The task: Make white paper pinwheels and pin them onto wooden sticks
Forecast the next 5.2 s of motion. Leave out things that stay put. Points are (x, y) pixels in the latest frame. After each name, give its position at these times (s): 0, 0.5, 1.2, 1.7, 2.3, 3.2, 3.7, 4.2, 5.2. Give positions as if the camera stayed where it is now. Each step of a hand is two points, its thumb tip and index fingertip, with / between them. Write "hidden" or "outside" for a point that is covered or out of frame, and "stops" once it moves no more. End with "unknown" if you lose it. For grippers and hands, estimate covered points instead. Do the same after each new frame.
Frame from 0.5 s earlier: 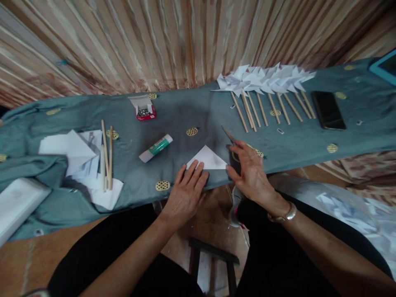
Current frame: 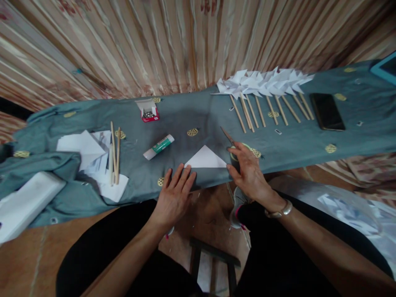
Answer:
white square of paper: (206, 159) (206, 159) (201, 165) (205, 163) (205, 167) (199, 165) stops
left hand: (190, 191)/(196, 174) (187, 188)/(191, 174) (196, 176)/(205, 160) (198, 175)/(202, 171) (199, 183)/(202, 178) (193, 177)/(195, 170) (191, 177)/(193, 171) (203, 184)/(203, 167) (201, 185)/(203, 167)
right hand: (229, 166)/(228, 150) (219, 167)/(219, 157) (210, 174)/(208, 177) (224, 172)/(214, 168) (219, 176)/(214, 176) (208, 160)/(207, 161) (206, 159)/(206, 160) stops

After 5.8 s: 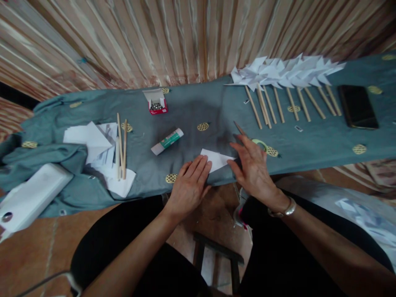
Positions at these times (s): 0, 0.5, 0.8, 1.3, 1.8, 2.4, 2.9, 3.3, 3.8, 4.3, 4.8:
white square of paper: (213, 160) (211, 162) (211, 162) (211, 161) (210, 146) (197, 160) (195, 147) (186, 123) (198, 122) (202, 121) (205, 122)
green-handled scissors: (249, 139) (249, 139) (249, 139) (249, 139) (249, 139) (249, 139) (251, 143) (244, 142) (229, 166) (231, 164) (230, 163)
left hand: (208, 184)/(212, 164) (192, 190)/(201, 174) (187, 193)/(196, 179) (184, 197)/(192, 182) (182, 197)/(184, 176) (193, 171)/(189, 180) (185, 153)/(183, 153) (175, 133)/(175, 137) (189, 129)/(187, 129) (194, 128)/(191, 130) (195, 130)/(193, 132)
right hand: (229, 161)/(228, 146) (233, 159)/(233, 146) (236, 158)/(233, 147) (239, 155)/(230, 148) (230, 154)/(227, 155) (225, 156)/(220, 148) (251, 151)/(250, 143) (249, 151)/(242, 141) (234, 178)/(217, 165) (238, 174)/(219, 164) (237, 173)/(218, 162)

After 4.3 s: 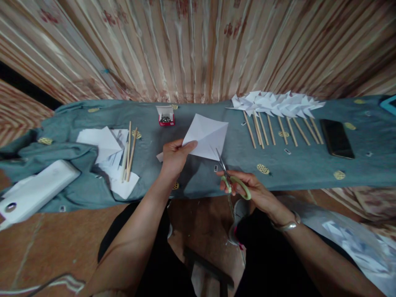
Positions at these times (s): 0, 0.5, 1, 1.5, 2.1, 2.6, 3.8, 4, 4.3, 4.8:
white square of paper: (206, 137) (208, 138) (206, 138) (207, 139) (206, 140) (206, 139) (211, 144) (211, 144) (211, 145) (208, 143)
left hand: (198, 143)/(196, 143) (199, 144)/(197, 145) (198, 144)/(196, 144) (199, 145)/(196, 146) (198, 145)/(195, 149) (197, 145)/(194, 149) (202, 149)/(200, 153) (203, 150)/(201, 154) (202, 150)/(201, 153) (199, 149)/(198, 152)
right hand: (233, 186)/(217, 175) (232, 184)/(216, 174) (232, 185)/(216, 176) (229, 186)/(216, 175) (225, 187)/(215, 176) (223, 187)/(216, 177) (223, 186)/(217, 176) (223, 185)/(217, 176) (222, 186)/(217, 176) (228, 189)/(218, 181)

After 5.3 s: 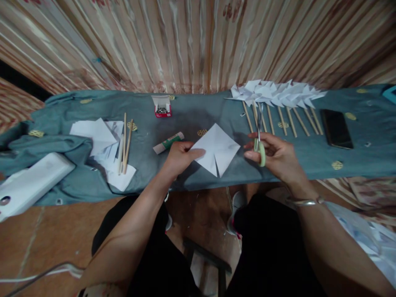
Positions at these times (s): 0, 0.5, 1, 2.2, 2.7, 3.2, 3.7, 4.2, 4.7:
white square of paper: (215, 149) (218, 140) (204, 134) (188, 127) (188, 126) (190, 127) (189, 127) (194, 131) (196, 132)
green-handled scissors: (259, 140) (244, 138) (228, 132) (219, 147) (213, 168) (212, 166) stops
left hand: (205, 152)/(202, 155) (208, 143)/(212, 141) (223, 152)/(216, 142) (195, 134)/(190, 131) (195, 132)/(189, 130) (196, 134)/(190, 134) (194, 135)/(189, 133) (198, 142)/(193, 143) (200, 143)/(195, 143)
right hand: (244, 155)/(247, 139) (227, 148)/(233, 138) (212, 140)/(220, 131) (209, 154)/(209, 151) (208, 180)/(204, 173) (207, 179)/(204, 172) stops

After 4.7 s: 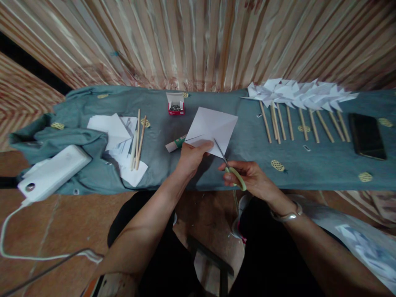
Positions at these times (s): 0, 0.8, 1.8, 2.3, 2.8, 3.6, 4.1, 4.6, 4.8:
white square of paper: (211, 132) (214, 133) (215, 133) (215, 133) (207, 130) (230, 149) (236, 131) (217, 133) (204, 124)
green-handled scissors: (228, 167) (229, 165) (228, 165) (228, 166) (229, 167) (267, 141) (270, 138) (248, 148) (237, 161)
left hand: (214, 143)/(209, 143) (217, 145)/(211, 143) (217, 146)/(212, 144) (217, 145)/(211, 143) (212, 141)/(206, 139) (220, 158)/(222, 155) (225, 140)/(225, 144) (212, 134)/(212, 131) (197, 128)/(198, 125)
right hand: (222, 180)/(219, 172) (222, 177)/(221, 172) (222, 177)/(221, 172) (221, 178)/(220, 172) (224, 183)/(221, 174) (250, 150)/(252, 144) (249, 142)/(254, 139) (237, 149)/(236, 151) (232, 166)/(225, 165)

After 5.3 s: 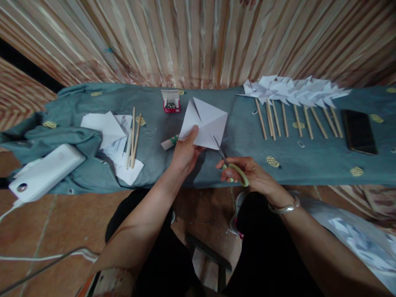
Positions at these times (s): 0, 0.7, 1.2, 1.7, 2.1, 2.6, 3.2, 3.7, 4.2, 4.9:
white square of paper: (203, 125) (205, 126) (204, 126) (208, 129) (208, 130) (209, 130) (209, 129) (209, 130) (199, 123) (221, 149)
green-handled scissors: (226, 163) (226, 163) (225, 162) (226, 162) (226, 161) (226, 161) (226, 161) (225, 161) (230, 167) (255, 141)
left hand: (199, 127)/(199, 126) (199, 128)/(201, 127) (197, 129)/(201, 125) (202, 130)/(205, 129) (202, 131)/(205, 129) (203, 131)/(205, 129) (203, 131)/(207, 131) (203, 131)/(206, 131) (193, 126)/(194, 123) (217, 148)/(217, 148)
right hand: (222, 173)/(218, 173) (223, 174)/(219, 173) (220, 175)/(218, 171) (219, 173)/(217, 170) (219, 173)/(218, 170) (219, 172)/(219, 169) (218, 172)/(219, 169) (218, 171)/(219, 169) (228, 180)/(224, 177) (238, 152)/(242, 144)

